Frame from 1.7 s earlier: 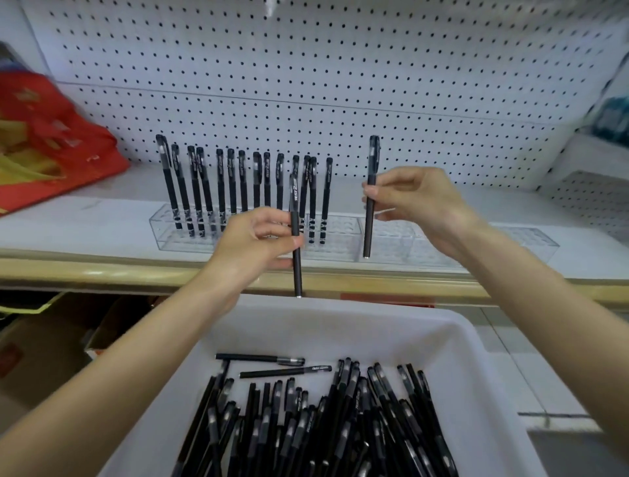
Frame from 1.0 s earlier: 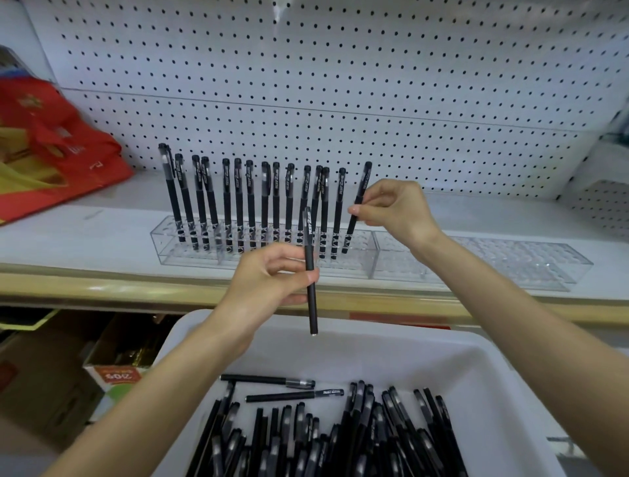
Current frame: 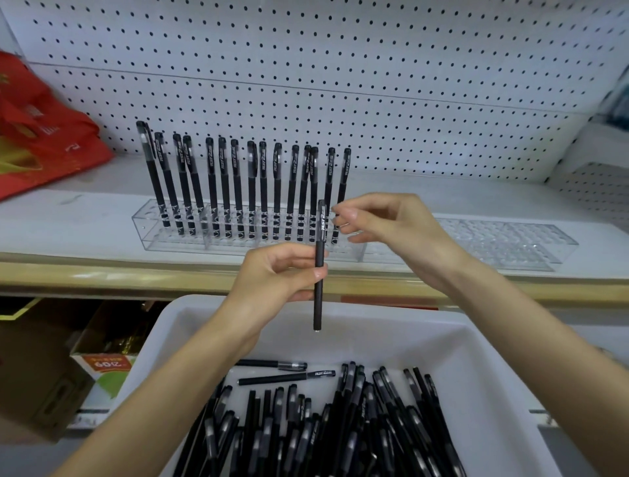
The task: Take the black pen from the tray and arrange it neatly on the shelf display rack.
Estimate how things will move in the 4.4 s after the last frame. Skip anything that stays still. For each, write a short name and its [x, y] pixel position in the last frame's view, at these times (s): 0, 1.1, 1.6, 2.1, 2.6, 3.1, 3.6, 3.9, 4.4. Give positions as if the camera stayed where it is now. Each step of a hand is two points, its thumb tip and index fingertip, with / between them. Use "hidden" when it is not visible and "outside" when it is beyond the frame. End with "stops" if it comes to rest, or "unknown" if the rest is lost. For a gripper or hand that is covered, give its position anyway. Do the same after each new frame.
black gel pen: [319, 266] [369, 163] [355, 197] stops
left hand: [326, 270]/[329, 255] [332, 268]/[310, 237] [338, 267]/[314, 233] [340, 265]/[326, 219] [352, 331]/[343, 274] [339, 464]/[317, 425] [327, 468]/[308, 435] [327, 465]/[306, 471] [324, 442]/[313, 445]
right hand: [342, 214]/[336, 213] [377, 129]/[386, 127] [353, 169]/[363, 168] [355, 181]/[361, 170] [388, 301]/[381, 253] outside/[383, 410] outside/[381, 434] [363, 466]/[383, 446] [371, 454]/[390, 461]

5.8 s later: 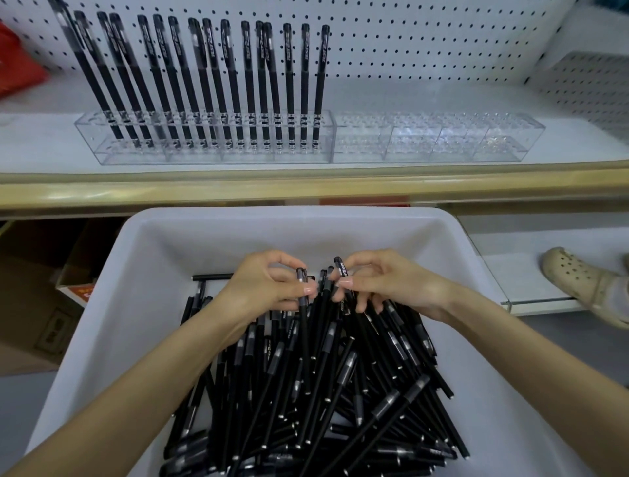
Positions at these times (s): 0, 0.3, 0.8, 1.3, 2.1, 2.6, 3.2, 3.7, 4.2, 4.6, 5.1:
black gel pen: [353, 305] [352, 270] [368, 43] [358, 52] [347, 100] stops
black gel pen: [304, 315] [304, 261] [285, 128] [289, 145] [296, 149] [330, 125] [388, 56] [371, 68] [362, 98] stops
left hand: [317, 285]/[308, 268] [307, 234]/[302, 241] [287, 51]/[294, 51] [288, 76]/[294, 76] [296, 81]/[304, 77] [328, 54]/[321, 53] [335, 99]/[332, 89] [334, 168]/[321, 136] [332, 164]/[322, 130] [342, 151]/[339, 100] [314, 274]/[310, 253]
right hand: [338, 281]/[330, 281] [339, 248]/[333, 249] outside [357, 9]/[360, 7] [342, 67]/[348, 64] [338, 100]/[323, 116] [384, 43]/[382, 47] [361, 69]/[373, 63] [353, 101]/[363, 102] [368, 96]/[373, 82] [355, 292]/[352, 255]

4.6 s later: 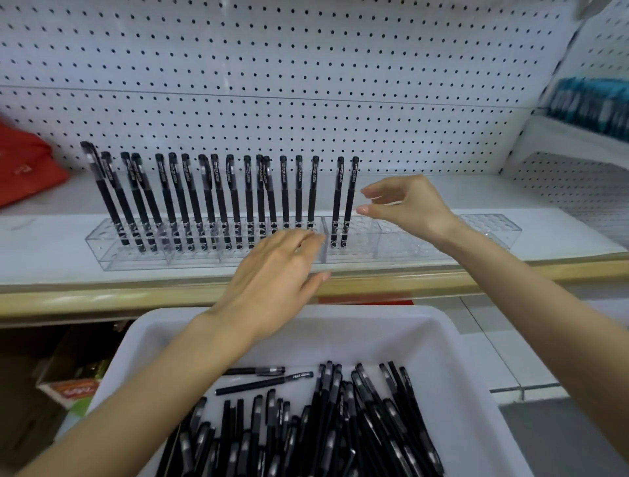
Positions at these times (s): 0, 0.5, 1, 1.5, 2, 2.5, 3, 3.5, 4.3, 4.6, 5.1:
black gel pen: hidden hidden outside outside outside outside [367, 416] [400, 192] [370, 191] [363, 202] [359, 201]
black gel pen: hidden hidden hidden hidden outside [287, 444] [284, 348] [320, 270] [327, 267] stops
left hand: [332, 267]/[329, 219] [305, 395]/[303, 364] outside/[287, 447] outside/[286, 460] [305, 465]/[290, 467] [301, 440]/[299, 432] [300, 347]/[309, 329] [326, 251]/[323, 227] [337, 250]/[333, 232] [334, 252]/[331, 237] [339, 253]/[336, 237]
right hand: [356, 209]/[360, 195] [350, 415]/[346, 364] outside/[335, 442] outside outside/[347, 473] outside/[344, 473] [367, 392]/[349, 377] [411, 150]/[409, 155] [377, 164]/[378, 160] [366, 178]/[368, 174] [372, 177]/[374, 174]

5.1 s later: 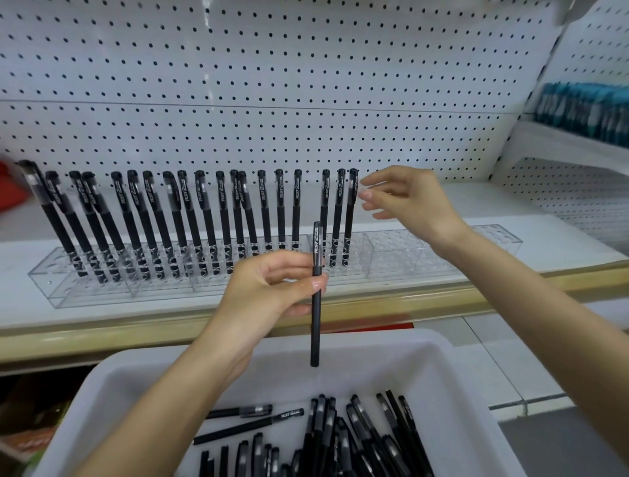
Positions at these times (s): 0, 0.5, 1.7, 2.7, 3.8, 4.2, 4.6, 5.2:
black gel pen: [316, 294] [349, 299] [363, 217] stops
left hand: [327, 280]/[323, 261] [366, 288]/[363, 272] [342, 286]/[319, 266] [329, 417]/[316, 358] [332, 431]/[306, 446] [328, 444]/[311, 453] [303, 453]/[294, 476] outside
right hand: [361, 191]/[362, 187] [351, 245]/[353, 252] [363, 186]/[365, 184] [367, 384]/[366, 333] [330, 476]/[341, 445] [326, 475]/[340, 475] [320, 466]/outside outside

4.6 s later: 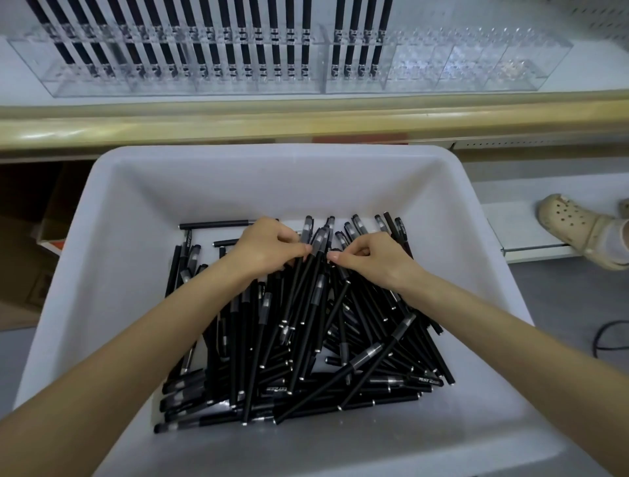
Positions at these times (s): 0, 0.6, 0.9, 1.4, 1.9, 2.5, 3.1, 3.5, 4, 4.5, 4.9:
black gel pen: hidden hidden [340, 287] [344, 235] [407, 106] outside [397, 19] stops
black gel pen: [298, 266] [287, 277] [285, 274] [293, 215] [338, 117] [355, 57] [359, 73] [361, 78] [412, 73] outside outside
left hand: [312, 244]/[304, 260] [307, 256]/[304, 259] [303, 254]/[300, 252] [305, 197]/[306, 186] [359, 89]/[359, 75] [370, 11]/outside [376, 38]/[377, 11] [381, 36]/[374, 16] [436, 30]/[426, 19] [399, 18]/[396, 12] [378, 72]/[365, 49]
right hand: [326, 252]/[340, 266] [316, 264]/[335, 269] [323, 256]/[334, 263] [341, 211]/[330, 210] [429, 52]/[440, 51] outside outside outside outside outside outside

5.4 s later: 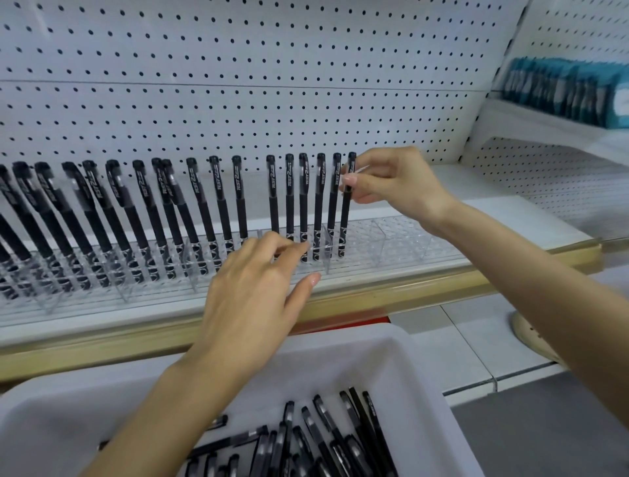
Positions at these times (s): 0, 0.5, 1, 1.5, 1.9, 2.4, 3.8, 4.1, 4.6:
black gel pen: outside outside outside outside outside outside [399, 148] [378, 172] [360, 202]
black gel pen: hidden hidden hidden hidden hidden outside [314, 226] [317, 231] [308, 235]
left hand: [312, 275]/[300, 250] [315, 277]/[306, 226] outside/[249, 454] outside outside outside [334, 263]/[325, 251] [321, 269]/[326, 256] [314, 269]/[317, 258]
right hand: [344, 179]/[346, 178] [353, 200]/[357, 175] outside/[301, 415] outside outside outside [402, 131]/[408, 128] [375, 162]/[389, 153] [352, 199]/[364, 189]

